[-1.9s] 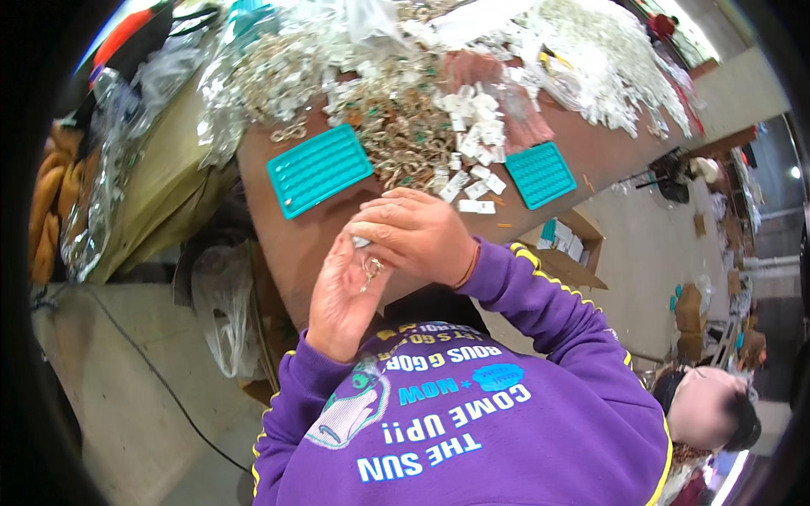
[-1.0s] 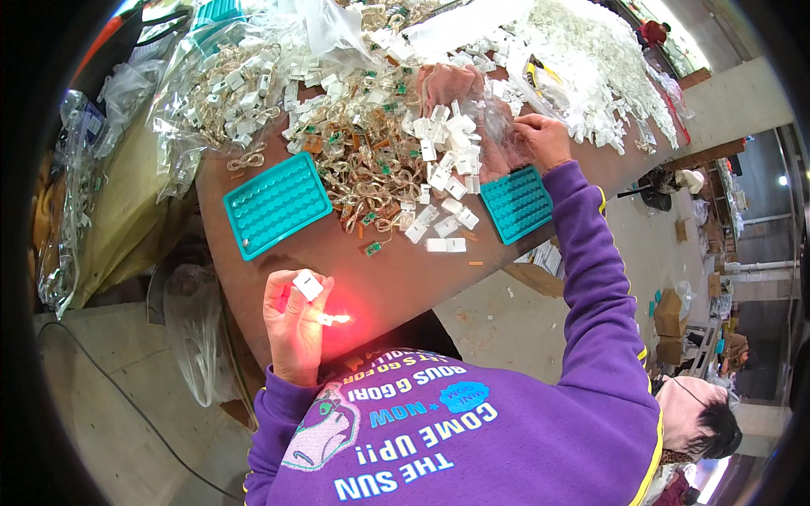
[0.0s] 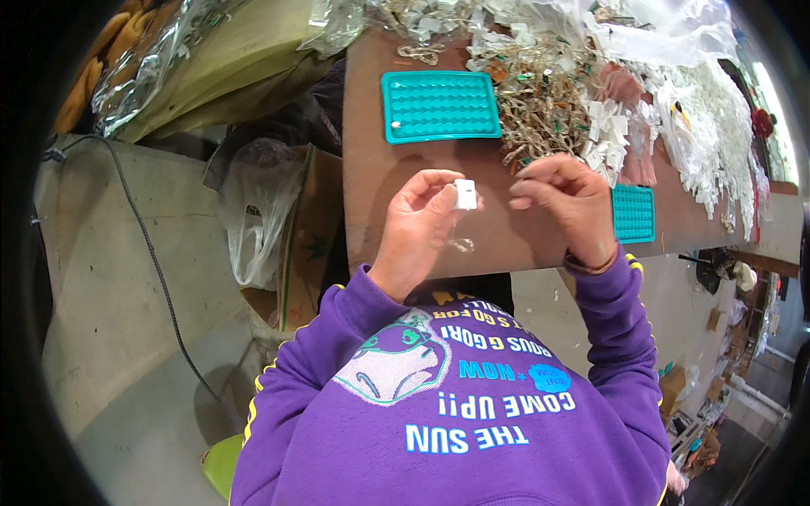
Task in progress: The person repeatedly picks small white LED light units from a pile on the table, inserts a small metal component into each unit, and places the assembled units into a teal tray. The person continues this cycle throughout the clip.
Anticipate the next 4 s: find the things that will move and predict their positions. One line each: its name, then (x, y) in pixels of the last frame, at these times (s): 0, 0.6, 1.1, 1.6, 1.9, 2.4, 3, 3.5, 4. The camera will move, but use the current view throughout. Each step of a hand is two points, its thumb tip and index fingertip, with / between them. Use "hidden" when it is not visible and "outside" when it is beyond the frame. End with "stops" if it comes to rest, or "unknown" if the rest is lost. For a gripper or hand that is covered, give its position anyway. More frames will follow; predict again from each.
white LED light unit with coiled wire: (464, 194) (472, 193) (481, 208) (473, 196) (475, 198) (482, 203) (467, 192) (472, 199) (471, 199)
small clear plastic tab: (515, 181) (483, 185) (485, 188) (486, 191) (485, 192) (485, 189) (485, 185) (481, 190) hidden
left hand: (447, 188)/(460, 178) (455, 185)/(472, 173) (476, 200)/(486, 189) (461, 183)/(474, 177) (463, 186)/(476, 179) (473, 197)/(481, 187) (449, 181)/(468, 174) (463, 187)/(472, 181) (456, 183)/(471, 182)
right hand: (527, 188)/(524, 180) (496, 190)/(489, 171) (495, 211)/(490, 191) (493, 198)/(497, 183) (495, 198)/(493, 188) (498, 213)/(500, 198) (493, 186)/(499, 179) (490, 198)/(492, 189) (490, 195)/(491, 187)

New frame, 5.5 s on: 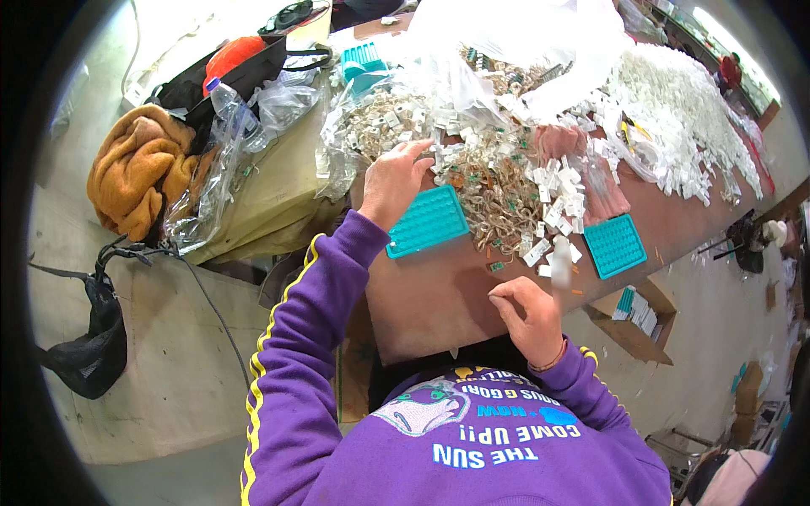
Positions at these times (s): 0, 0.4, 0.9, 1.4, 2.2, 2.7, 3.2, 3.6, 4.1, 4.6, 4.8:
white hinged plastic battery case: hidden hidden (413, 173) (395, 205) (393, 313) (414, 306) (402, 311) (396, 297) (420, 301) (437, 281) (439, 278)
coiled LED wire with green circuit board: hidden hidden hidden (472, 152) (510, 231) (476, 290) hidden hidden hidden (481, 297) (479, 303)
left hand: (428, 163)/(427, 139) (439, 148)/(448, 144) (405, 166)/(410, 161) (337, 190)/(409, 172) (399, 294)/(402, 281) (440, 296)/(445, 284) (431, 306)/(434, 295) (420, 288)/(420, 287) (410, 290)/(423, 271) (434, 288)/(439, 273) (438, 290)/(433, 279)
right hand: (495, 299)/(496, 293) (491, 306)/(493, 300) (473, 189)/(474, 182) (469, 155)/(469, 149) (525, 210)/(521, 209) (484, 281)/(485, 281) (471, 291)/(467, 289) (453, 289)/(462, 276) (447, 298)/(448, 290) (469, 277)/(457, 276) (463, 280)/(453, 283)

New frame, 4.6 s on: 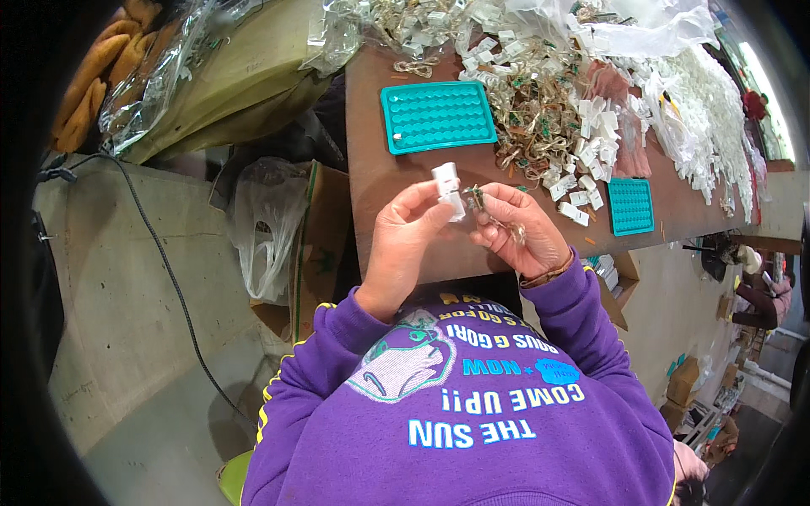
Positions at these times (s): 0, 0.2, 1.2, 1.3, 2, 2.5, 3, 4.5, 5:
white hinged plastic battery case: (449, 194) (454, 191) (455, 199) (450, 199) (450, 201) (389, 172) (393, 163) (412, 166) (399, 168)
coiled LED wire with green circuit board: (504, 225) (500, 231) (480, 250) (482, 248) (477, 242) (428, 202) (424, 207) (433, 210) (419, 215)
empty teal battery tray: (438, 116) (438, 116) (438, 116) (438, 116) (438, 116) (438, 116) (438, 116) (436, 100) (636, 90)
left hand: (446, 202)/(452, 184) (452, 205)/(447, 191) (456, 216)/(445, 211) (454, 215)/(442, 211) (451, 219)/(438, 213) (382, 183)/(389, 178) (383, 172)/(389, 167) (399, 178)/(400, 173) (386, 179)/(390, 173)
right hand: (493, 198)/(477, 193) (484, 200)/(470, 200) (468, 237)/(468, 229) (469, 243)/(473, 233) (473, 229)/(476, 223) (451, 192)/(449, 173) (412, 141)/(411, 134) (452, 144)/(425, 58) (687, 113)/(613, 61)

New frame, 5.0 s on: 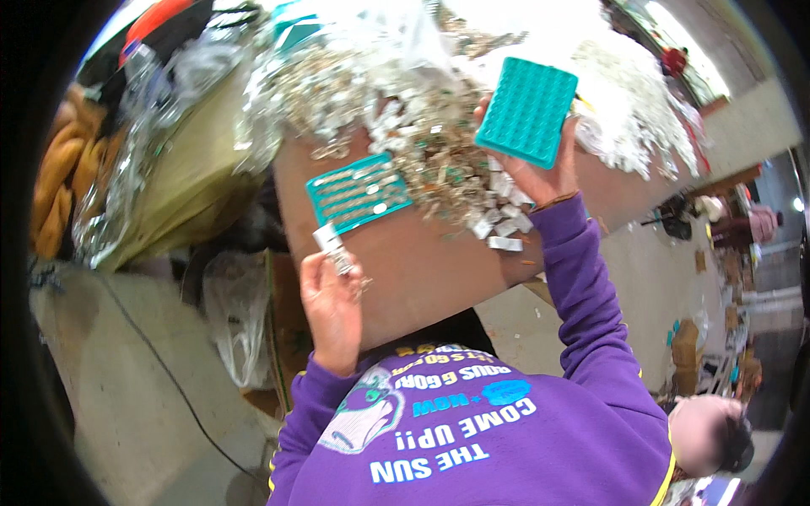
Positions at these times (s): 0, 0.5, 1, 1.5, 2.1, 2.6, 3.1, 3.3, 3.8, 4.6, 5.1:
white hinged plastic battery case: (334, 249) (355, 247) (357, 249) (366, 251) (366, 246) (369, 229) (367, 227) (367, 226) (372, 227) (368, 228) (393, 250)
coiled LED wire with green circuit board: (362, 286) (379, 286) (384, 285) hidden hidden hidden hidden hidden (396, 268) (389, 276) (405, 290)
empty teal battery tray: (526, 111) (575, 206) (559, 214) stops
small stack of silver button batteries: hidden hidden hidden hidden hidden (384, 163) (380, 165) (383, 167) (370, 235) (385, 248) (395, 257)
left hand: (325, 261)/(328, 255) (346, 261)/(347, 251) (349, 261)/(351, 252) (356, 262)/(357, 254) (356, 256)/(361, 248) (357, 239)/(362, 233) (358, 238)/(360, 231) (357, 238)/(359, 231) (362, 238)/(364, 233) (360, 239)/(364, 235) (373, 252)/(388, 237)
right hand: (582, 113)/(504, 89) (581, 231)/(576, 174) (574, 244)/(557, 202) (409, 212)/(396, 154) (440, 175)/(426, 148) (393, 165)/(393, 158) (387, 161)/(383, 156) (389, 168)/(386, 162) (386, 235)/(377, 228) (389, 248)/(369, 237) (395, 246)/(387, 229)

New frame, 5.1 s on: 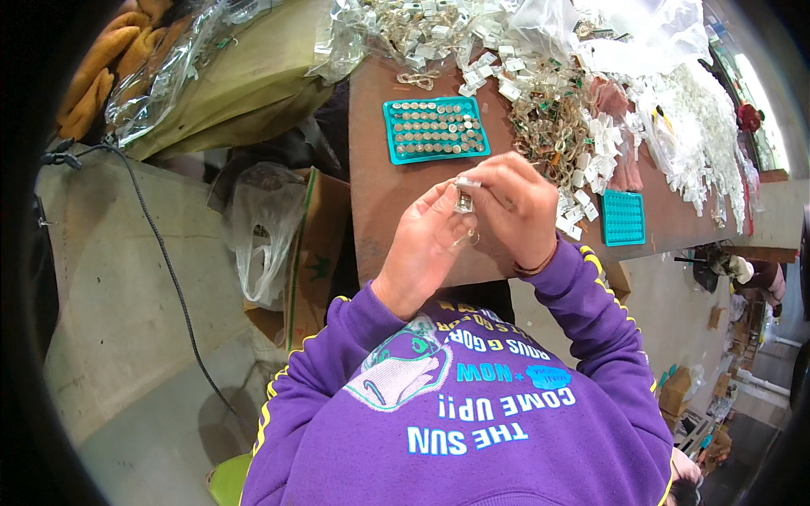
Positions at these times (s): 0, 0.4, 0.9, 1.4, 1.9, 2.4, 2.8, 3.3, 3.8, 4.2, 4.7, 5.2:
white hinged plastic battery case: (466, 195) (453, 202) (447, 194) (444, 196) (452, 202) (451, 194) (462, 202) (466, 207) (464, 210) hidden hidden hidden
coiled LED wire with green circuit board: (466, 239) (460, 232) (468, 221) (460, 232) (450, 239) (456, 236) (467, 240) (464, 243) (462, 246) hidden hidden hidden
small clear plastic tab: hidden hidden hidden hidden (473, 214) (483, 202) (476, 191) hidden hidden hidden hidden hidden
left hand: (445, 190)/(462, 180) (434, 193)/(458, 184) (432, 196)/(439, 181) (429, 199)/(436, 184) (431, 201)/(443, 185) (433, 197)/(445, 181) (446, 191)/(458, 182) (457, 199)/(465, 192) (450, 202)/(459, 198) (475, 103)/(475, 77) (482, 64)/(490, 53) (448, 170)/(453, 143)
right hand: (468, 191)/(466, 171) (472, 218)/(457, 190) (502, 112)/(500, 112) (497, 106)/(496, 106) (482, 226)/(476, 220) (494, 205)/(494, 198) (484, 197)/(485, 189) (482, 207)/(484, 199) (473, 217)/(480, 207) (502, 208)/(505, 200) (532, 212)/(534, 205) (508, 70)/(511, 68)

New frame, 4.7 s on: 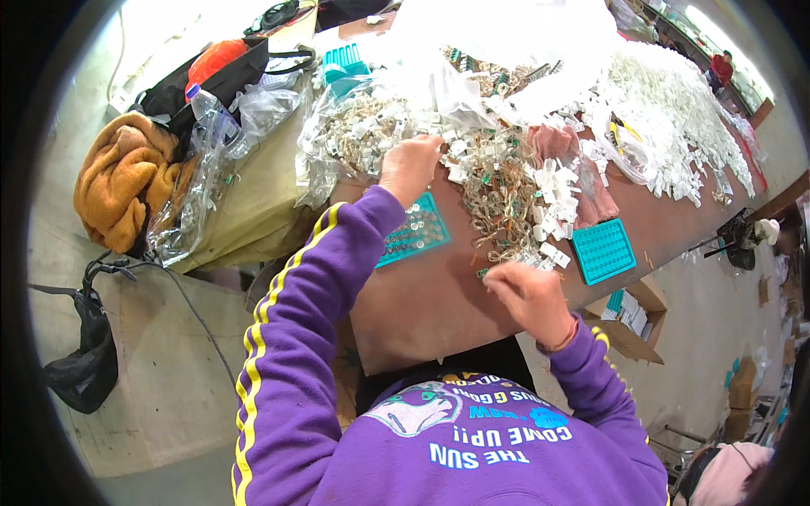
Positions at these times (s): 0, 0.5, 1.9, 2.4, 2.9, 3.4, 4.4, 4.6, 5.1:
white hinged plastic battery case: hidden (412, 259) (426, 283) (426, 289) (416, 288) (418, 288) (389, 280) (395, 282) (395, 283)
coiled LED wire with green circuit board: hidden hidden (462, 319) (437, 342) (444, 326) (446, 319) (405, 322) stops
small clear plastic tab: hidden hidden hidden hidden hidden hidden hidden (596, 171) (444, 275)
left hand: (432, 156)/(436, 144) (407, 266)/(408, 242) (431, 301)/(422, 293) (429, 307)/(421, 298) (423, 299)/(413, 296) (424, 300)/(412, 299) (381, 288)/(383, 288) (383, 289)/(388, 287) (382, 292)/(391, 289)
right hand: (490, 280)/(491, 274) (457, 152)/(460, 149) (442, 303)/(441, 299) (434, 306)/(440, 301) (445, 321)/(446, 308) (442, 309)/(443, 306) (586, 179)/(587, 171) (598, 170)/(599, 166) (454, 270)/(452, 265)

